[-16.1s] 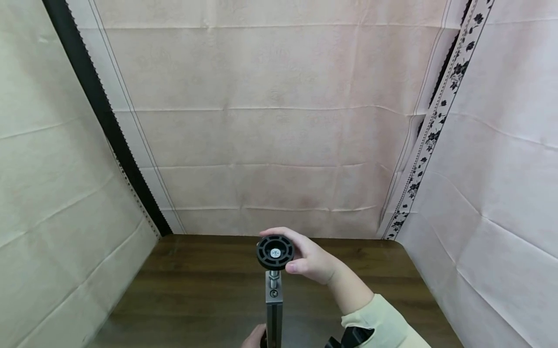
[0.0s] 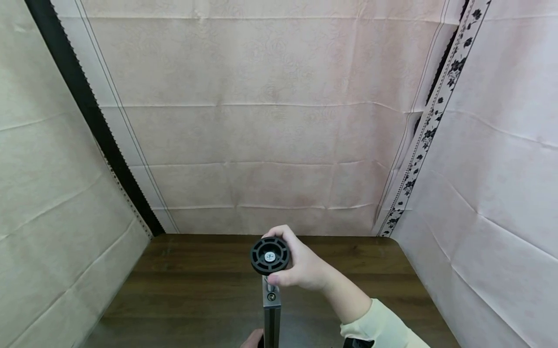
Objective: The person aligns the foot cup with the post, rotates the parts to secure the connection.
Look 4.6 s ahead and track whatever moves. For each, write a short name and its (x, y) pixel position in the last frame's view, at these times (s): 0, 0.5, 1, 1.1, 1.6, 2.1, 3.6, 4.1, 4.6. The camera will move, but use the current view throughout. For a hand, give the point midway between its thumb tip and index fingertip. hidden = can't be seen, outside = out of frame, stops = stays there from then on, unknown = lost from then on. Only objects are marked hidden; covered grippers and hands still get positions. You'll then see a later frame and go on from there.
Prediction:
black foot cup with threaded stem: (269, 256) (271, 257) (285, 242) (287, 235) (291, 229) (311, 242) (323, 260) (329, 261) (338, 266)
right hand: (264, 258) (265, 258) (280, 248) (285, 247) (303, 267) (297, 288) (291, 302) stops

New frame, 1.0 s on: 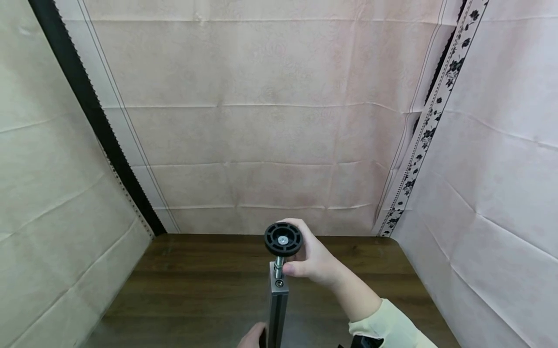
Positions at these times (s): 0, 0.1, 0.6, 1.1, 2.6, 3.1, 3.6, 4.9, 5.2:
black foot cup with threaded stem: (283, 240) (285, 233) (291, 228) (311, 241) (322, 259) (328, 259) (337, 264) (341, 298) (346, 306)
silver aluminum post: (276, 317) (276, 316) (269, 315) (272, 317) (276, 322) (274, 322) (270, 323) (247, 327) (245, 330)
right hand: (278, 245) (284, 245) (302, 265) (296, 286) (290, 300) (291, 300) (292, 300) (352, 303) (349, 306)

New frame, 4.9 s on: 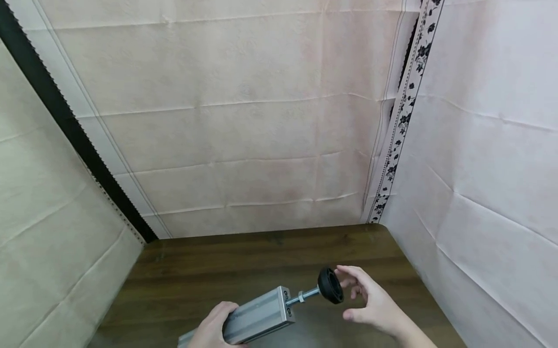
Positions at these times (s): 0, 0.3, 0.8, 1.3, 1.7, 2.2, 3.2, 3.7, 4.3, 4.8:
black foot cup with threaded stem: (329, 286) (331, 292) (335, 297) (334, 299) (334, 304) (333, 305) (334, 312) stops
silver aluminum post: (238, 323) (236, 326) (235, 326) (233, 325) (231, 326) (229, 326) stops
right hand: (337, 289) (334, 292) (334, 296) (333, 297) (332, 303) (332, 305) (332, 312) stops

